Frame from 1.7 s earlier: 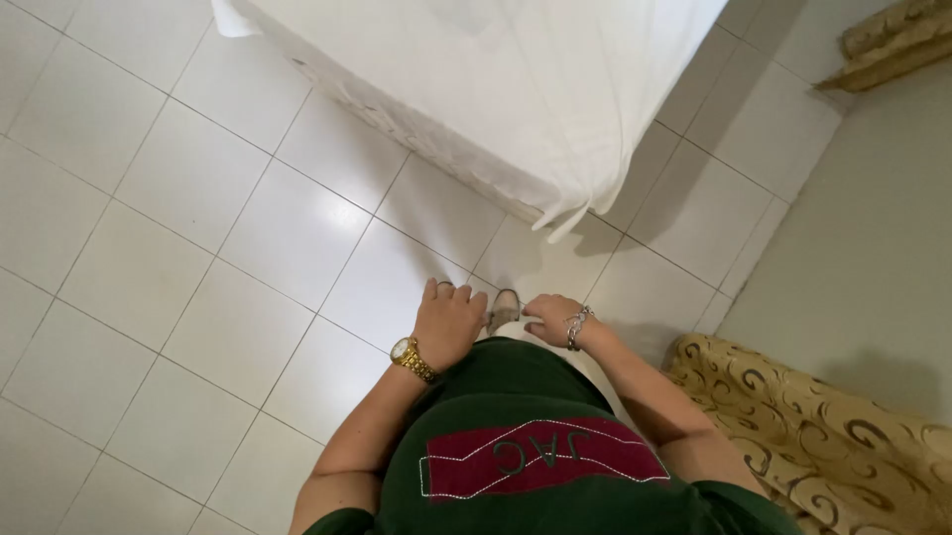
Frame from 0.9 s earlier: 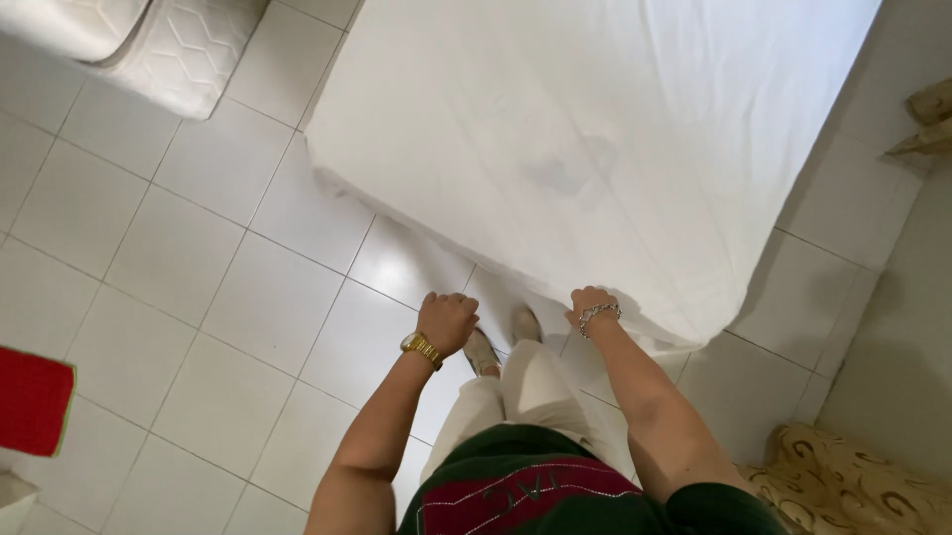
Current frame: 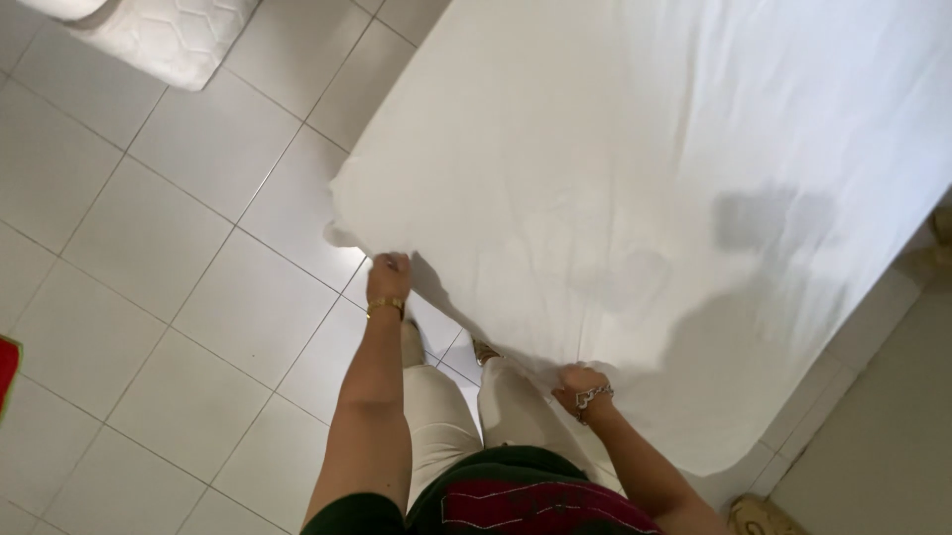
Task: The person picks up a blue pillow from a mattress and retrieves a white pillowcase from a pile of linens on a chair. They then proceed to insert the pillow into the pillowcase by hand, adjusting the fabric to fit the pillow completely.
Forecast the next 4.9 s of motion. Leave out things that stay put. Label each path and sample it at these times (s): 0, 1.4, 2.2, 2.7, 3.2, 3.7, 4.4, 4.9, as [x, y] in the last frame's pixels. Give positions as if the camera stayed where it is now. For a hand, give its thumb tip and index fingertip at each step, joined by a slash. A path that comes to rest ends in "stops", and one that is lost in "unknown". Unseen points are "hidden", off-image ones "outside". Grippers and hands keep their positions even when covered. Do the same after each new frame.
left hand: [406, 254]/[394, 262] [378, 372]/[380, 358] [85, 447]/[71, 450] outside outside outside outside outside
right hand: [554, 394]/[568, 383] [438, 362]/[436, 346] [143, 415]/[133, 406] [33, 279]/[29, 265] outside outside outside outside

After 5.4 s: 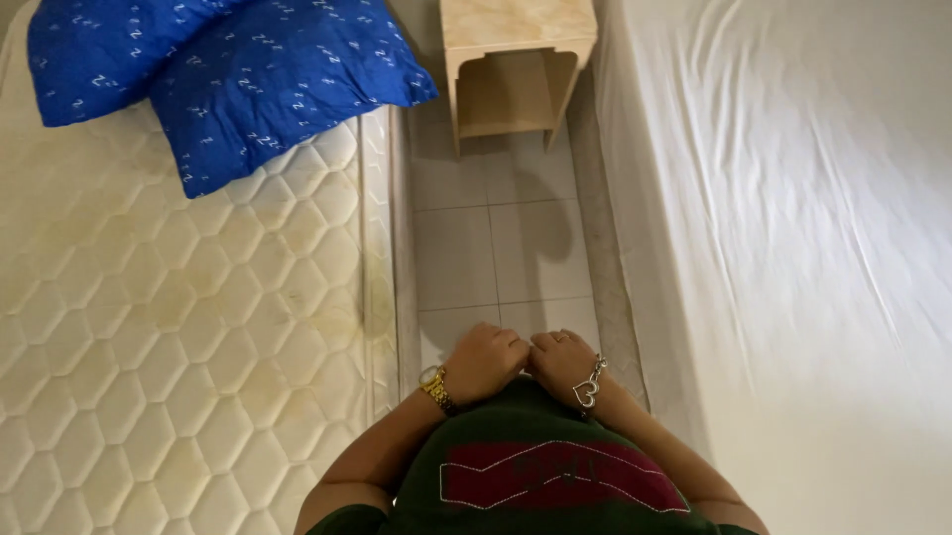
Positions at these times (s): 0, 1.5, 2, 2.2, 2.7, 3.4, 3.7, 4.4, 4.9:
blue pillow with Z pattern: [107, 52] [107, 52] [107, 52] [107, 52] [163, 43] outside outside outside outside
blue pillow with Z pattern: [283, 86] [283, 86] [283, 86] [283, 86] [312, 108] [362, 11] [498, 19] [529, 315] [416, 335]
left hand: [526, 365]/[517, 358] [317, 35]/outside outside outside [219, 40]/[211, 48] outside outside outside outside
right hand: [529, 369]/[535, 356] [426, 57]/[414, 33] [317, 25]/outside outside [345, 95]/[332, 84] [346, 9]/[344, 5] outside [590, 255]/[594, 259] [459, 268]/[439, 244]

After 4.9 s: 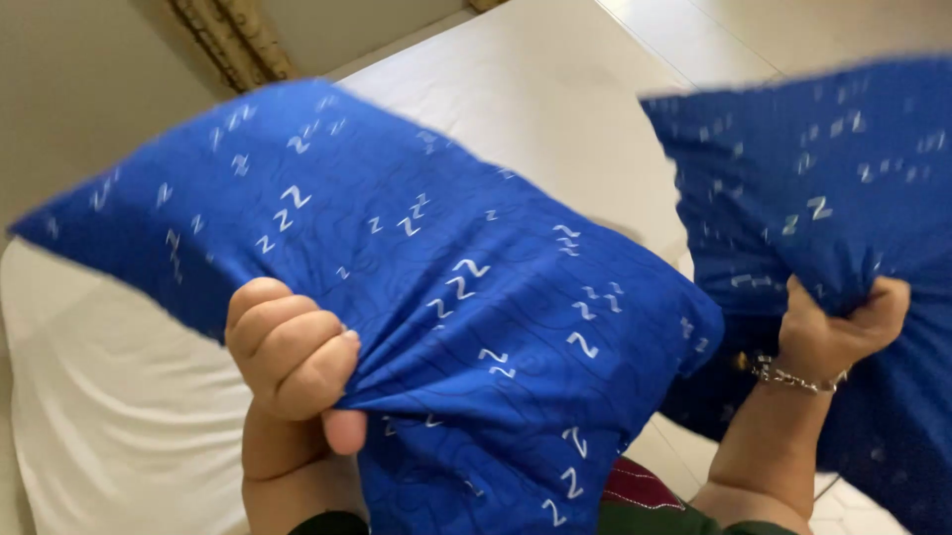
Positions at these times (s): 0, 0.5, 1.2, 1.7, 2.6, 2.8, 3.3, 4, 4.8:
blue pillow with Z pattern: [424, 297] [369, 311] [354, 291] [354, 291] hidden hidden hidden hidden hidden
blue pillow with Z pattern: [833, 238] [386, 197] [376, 221] [376, 221] [376, 221] [376, 221] hidden hidden hidden
left hand: [356, 437]/[353, 338] [326, 330]/[310, 337] [389, 351]/[331, 348] [526, 274]/[473, 244] [704, 159]/[720, 105] [692, 122]/[714, 68] [711, 89]/[742, 45] [789, 27]/[803, 14] outside
right hand: [797, 279]/[840, 293] [463, 266]/[449, 246] [565, 388]/[565, 386] [618, 313]/[610, 267] [696, 174]/[706, 129] [681, 142]/[683, 109] [724, 84]/[719, 67] [805, 24]/[798, 28] outside

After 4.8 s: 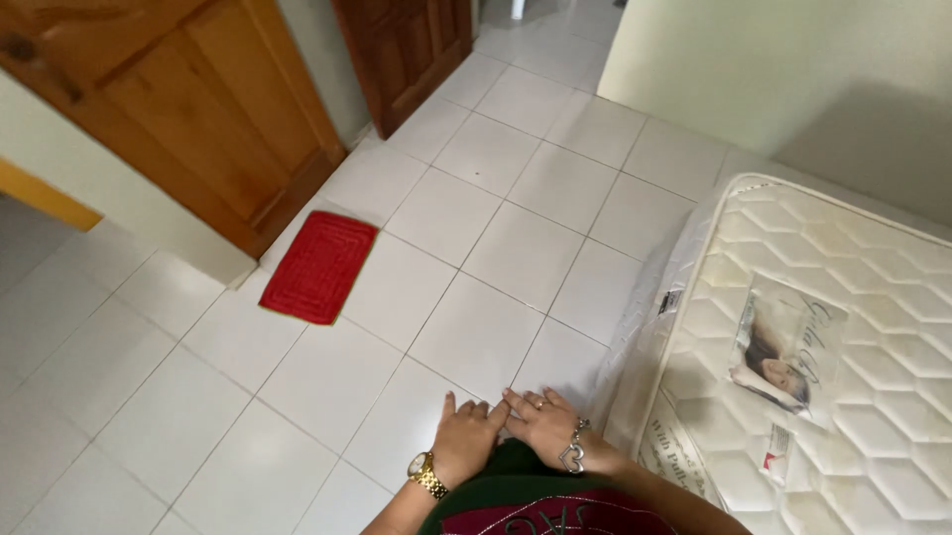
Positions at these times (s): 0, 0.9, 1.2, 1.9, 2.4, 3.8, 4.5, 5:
left hand: [495, 439]/[501, 403] [528, 211]/[524, 200] [522, 147]/[521, 140] [524, 21]/[526, 18] outside outside outside outside
right hand: [528, 436]/[509, 418] [557, 215]/[545, 191] [552, 135]/[543, 109] [557, 22]/[556, 11] outside outside outside outside

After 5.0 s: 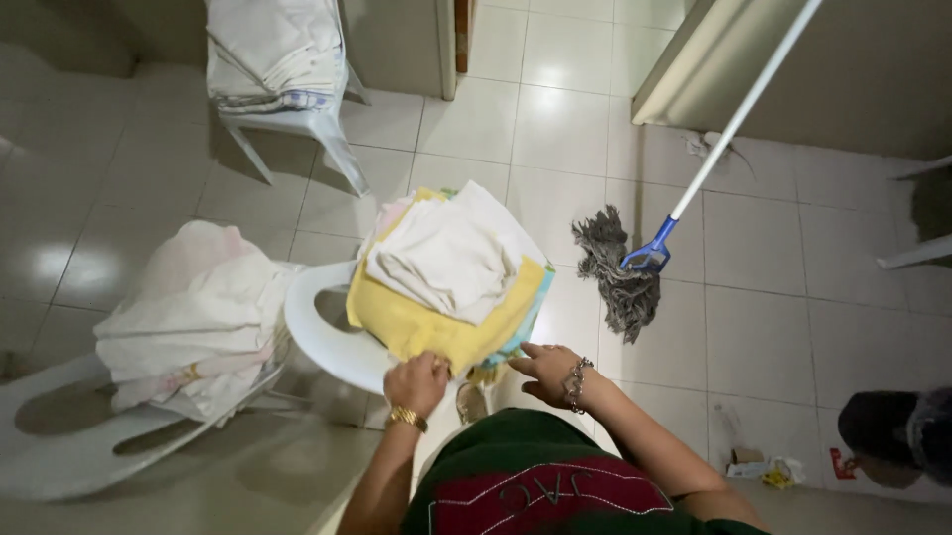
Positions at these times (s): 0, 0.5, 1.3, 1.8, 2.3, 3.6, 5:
white pillowcase: [443, 256] [443, 256] [433, 264] [458, 310] [475, 314] [504, 488] [543, 480]
left hand: [446, 364]/[438, 364] [442, 339]/[429, 349] [439, 348]/[430, 350] [450, 353]/[409, 321] [453, 344]/[442, 323] outside outside
right hand: [527, 388]/[511, 357] [505, 297]/[496, 275] [472, 300]/[460, 299] [493, 356]/[481, 346] [512, 363]/[497, 358] [565, 440]/[540, 419] [553, 455]/[568, 437]

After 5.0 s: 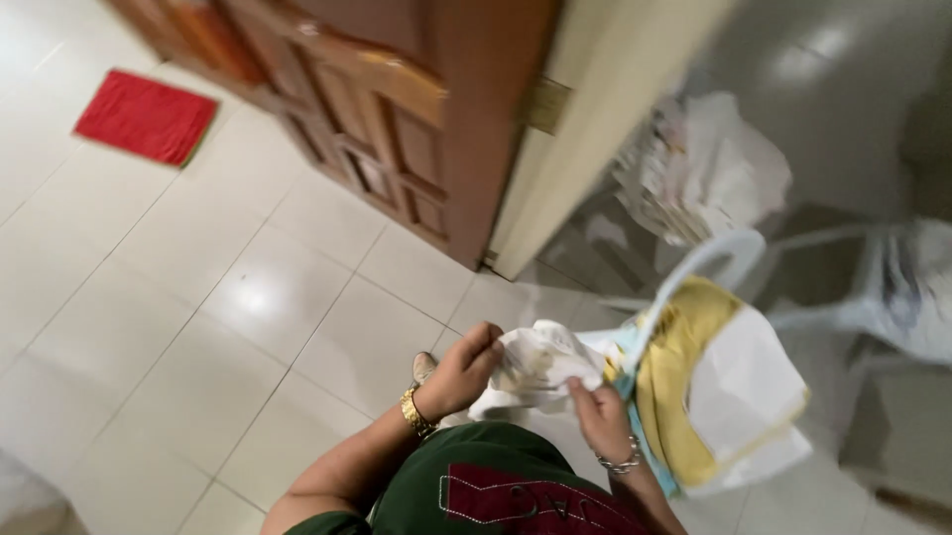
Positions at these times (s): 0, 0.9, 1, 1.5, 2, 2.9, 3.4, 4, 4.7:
white pillowcase: [538, 372] [171, 309] [180, 307] [79, 304] [23, 273] outside outside outside outside
left hand: [500, 353]/[506, 347] [68, 332]/[38, 320] [72, 323]/[44, 310] outside outside outside outside outside outside
right hand: [568, 388]/[573, 409] [350, 273]/[339, 254] [353, 237]/[338, 224] [300, 144]/[290, 150] [94, 94]/[86, 108] outside outside outside outside

